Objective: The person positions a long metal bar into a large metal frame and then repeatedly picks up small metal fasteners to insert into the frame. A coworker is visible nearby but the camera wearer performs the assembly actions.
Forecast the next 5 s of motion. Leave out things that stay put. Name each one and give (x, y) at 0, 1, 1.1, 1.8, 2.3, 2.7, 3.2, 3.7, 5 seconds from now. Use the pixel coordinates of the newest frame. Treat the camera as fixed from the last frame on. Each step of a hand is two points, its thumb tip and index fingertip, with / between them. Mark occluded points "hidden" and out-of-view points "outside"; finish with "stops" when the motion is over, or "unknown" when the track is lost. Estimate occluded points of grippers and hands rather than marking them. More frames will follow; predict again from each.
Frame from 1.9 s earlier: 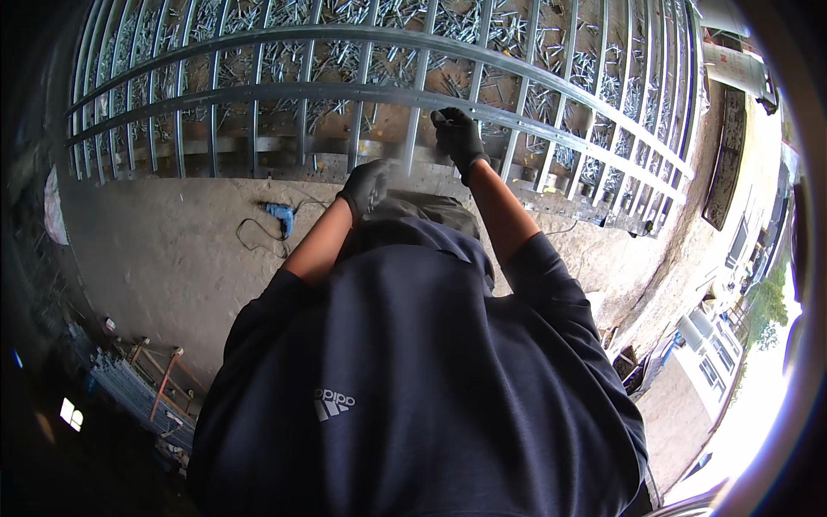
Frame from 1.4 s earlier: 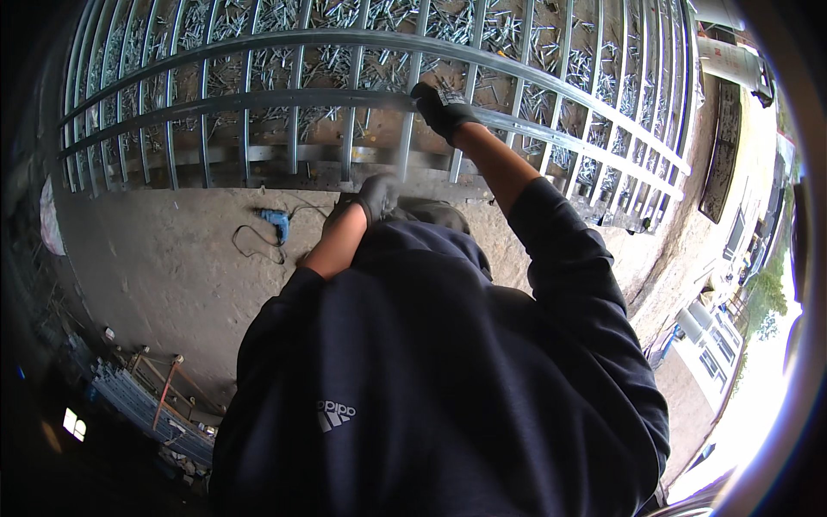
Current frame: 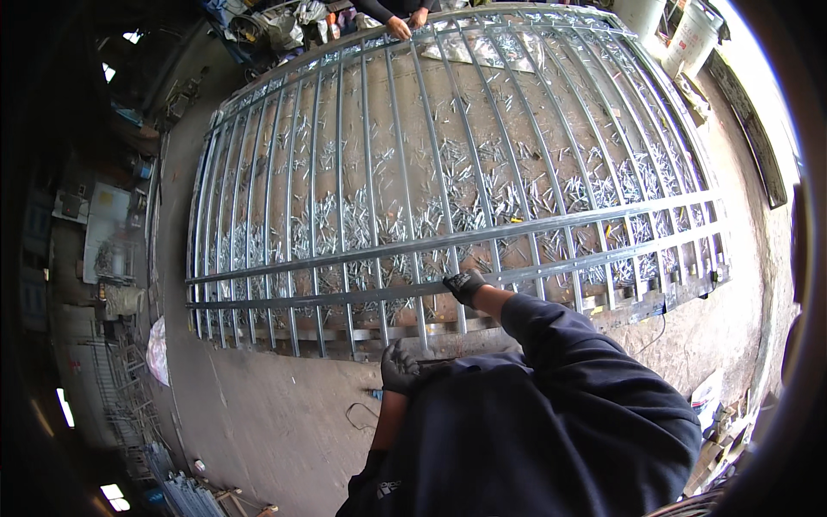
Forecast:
handful of small metal fasteners: (406, 366) (367, 361) (372, 361) (390, 356) (403, 352) (417, 361) (421, 370) hidden hidden
left hand: (392, 345)/(401, 339) (372, 336)/(372, 352) (374, 333)/(375, 349) (393, 325)/(402, 330) (414, 333)/(424, 324) (424, 325)/(429, 336) (417, 345)/(423, 346) (423, 352)/(425, 354) (437, 341)/(434, 350)
right hand: (451, 287)/(451, 284) (465, 288)/(466, 284) (464, 291)/(464, 284) (394, 348)/(389, 340) (406, 340)/(408, 335) (423, 329)/(428, 328) (431, 285)/(436, 284) (422, 289)/(430, 294) (424, 291)/(435, 294)

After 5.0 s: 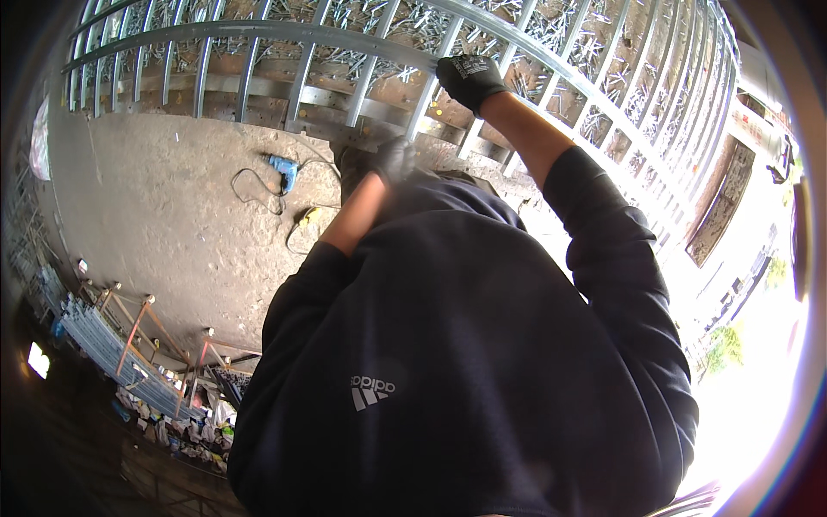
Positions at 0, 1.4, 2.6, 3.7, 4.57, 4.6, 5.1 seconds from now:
handful of small metal fasteners: hidden (389, 133) (311, 134) (269, 127) hidden hidden hidden
left hand: (408, 136)/(403, 147) (382, 96)/(383, 110) (322, 91)/(333, 106) (263, 89)/(293, 98) (262, 111)/(282, 119) (258, 109)/(277, 116) (235, 107)/(248, 99)
right hand: (443, 71)/(452, 82) (390, 120)/(383, 112) (388, 48)/(395, 55) (373, 44)/(381, 42) (270, 153)/(268, 123) (263, 153)/(260, 123) (222, 123)/(219, 111)

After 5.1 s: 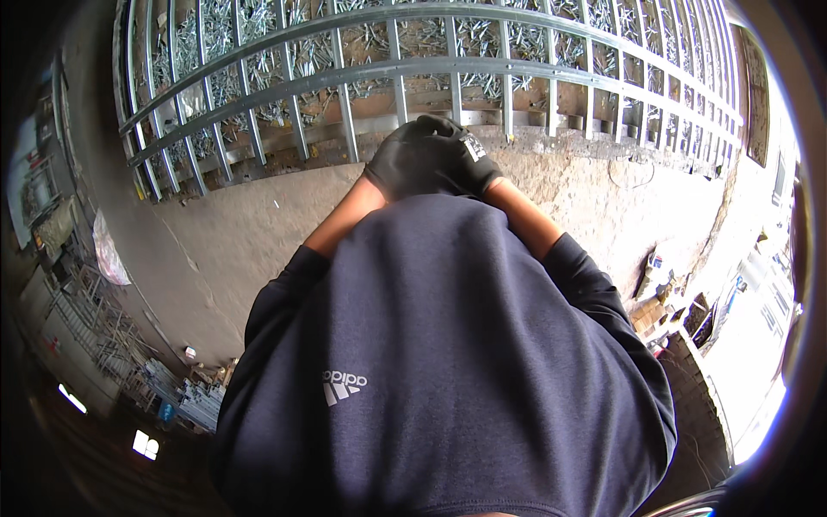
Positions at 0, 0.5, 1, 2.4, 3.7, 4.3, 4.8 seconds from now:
handful of small metal fasteners: hidden hidden (424, 150) (415, 158) (404, 157) (410, 167) (415, 158)
left hand: (434, 136)/(446, 127) (433, 104)/(424, 129) (426, 124)/(435, 138) (419, 137)/(433, 142) (393, 128)/(408, 134) (404, 150)/(411, 149) (409, 142)/(422, 138)
right hand: (426, 152)/(416, 143) (481, 85)/(467, 80) (468, 68)/(463, 69) (454, 67)/(460, 67) (409, 106)/(401, 101) (405, 62)/(405, 60) (388, 71)/(390, 68)

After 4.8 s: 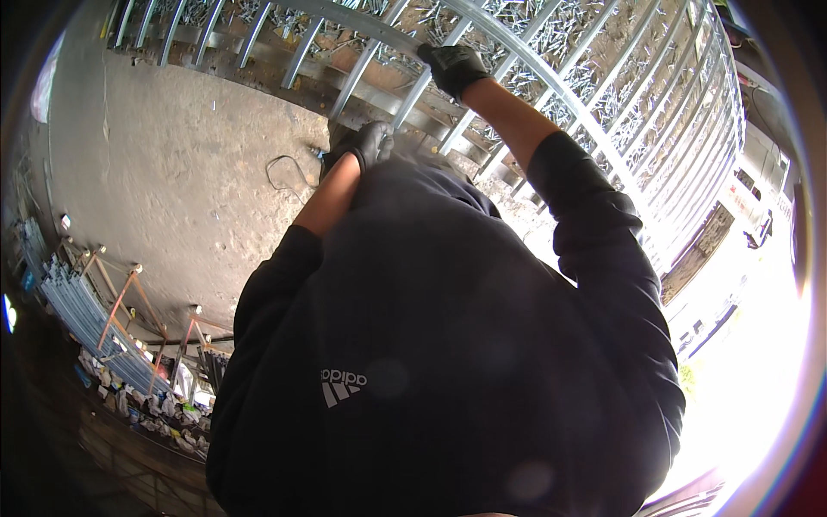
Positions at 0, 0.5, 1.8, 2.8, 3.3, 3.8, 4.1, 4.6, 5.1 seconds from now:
handful of small metal fasteners: (384, 145) (367, 140) hidden hidden hidden (308, 118) (315, 104) (279, 95) (250, 89)
left hand: (389, 128)/(401, 130) (370, 109)/(388, 116) (339, 98)/(341, 108) (365, 96)/(363, 99) (332, 72)/(348, 89) (296, 65)/(337, 83) (321, 65)/(328, 87) (301, 44)/(305, 59) (266, 58)/(272, 72)
right hand: (426, 57)/(427, 55) (421, 57)/(430, 37) (406, 35)/(404, 34) (379, 15)/(396, 34) (381, 28)/(382, 29) (312, 100)/(302, 83) (321, 85)/(318, 76) (306, 63)/(307, 56) (357, 22)/(357, 22)

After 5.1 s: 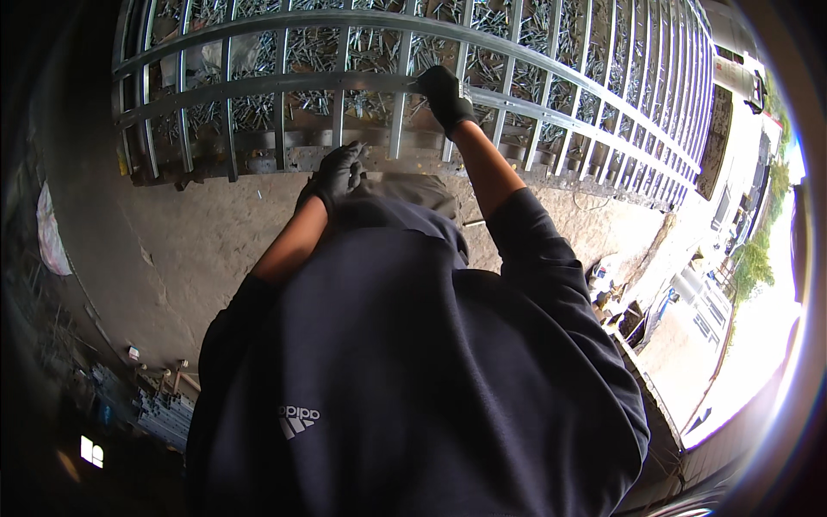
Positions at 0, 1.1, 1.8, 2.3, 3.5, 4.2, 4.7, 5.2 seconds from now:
handful of small metal fasteners: (353, 174) hidden hidden (237, 179) hidden hidden hidden hidden
left hand: (356, 142)/(366, 152) (336, 139)/(349, 158) (287, 153)/(298, 170) (235, 141)/(243, 164) (325, 163)/(331, 169) (348, 158)/(346, 169) (350, 156)/(345, 166) (342, 150)/(343, 160)
right hand: (421, 85)/(420, 84) (371, 119)/(366, 127) (360, 80)/(363, 80) (350, 76)/(367, 80) (373, 90)/(373, 97) (360, 85)/(366, 91) (341, 88)/(348, 88) (341, 78)/(353, 75)

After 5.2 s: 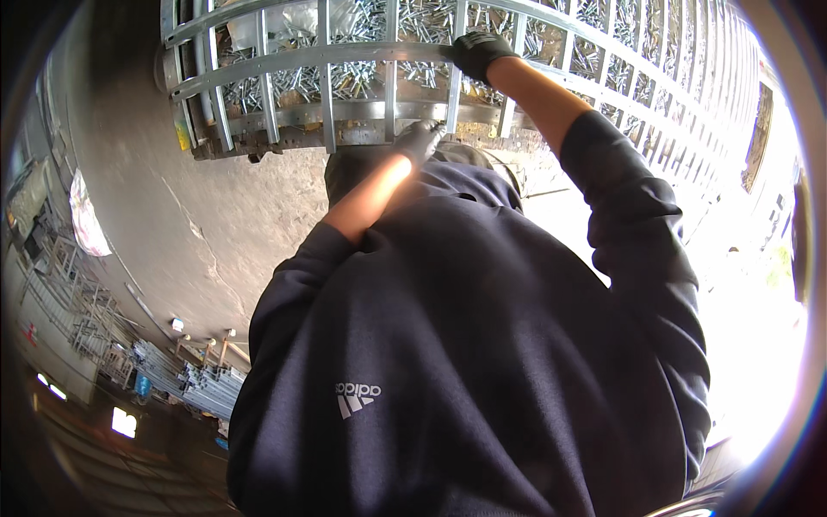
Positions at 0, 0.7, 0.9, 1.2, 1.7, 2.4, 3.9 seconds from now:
handful of small metal fasteners: hidden (401, 129) hidden hidden hidden (336, 140) hidden
left hand: (445, 124)/(443, 134) (391, 105)/(411, 114) (374, 127)/(382, 127) (387, 130)/(394, 132) (386, 130)/(388, 131) (319, 101)/(355, 108) (354, 136)/(347, 134)
right hand: (452, 52)/(460, 49) (411, 79)/(410, 77) (409, 60)/(406, 60) (403, 48)/(400, 43) (380, 50)/(381, 45) (385, 51)/(387, 38) (356, 54)/(364, 55)

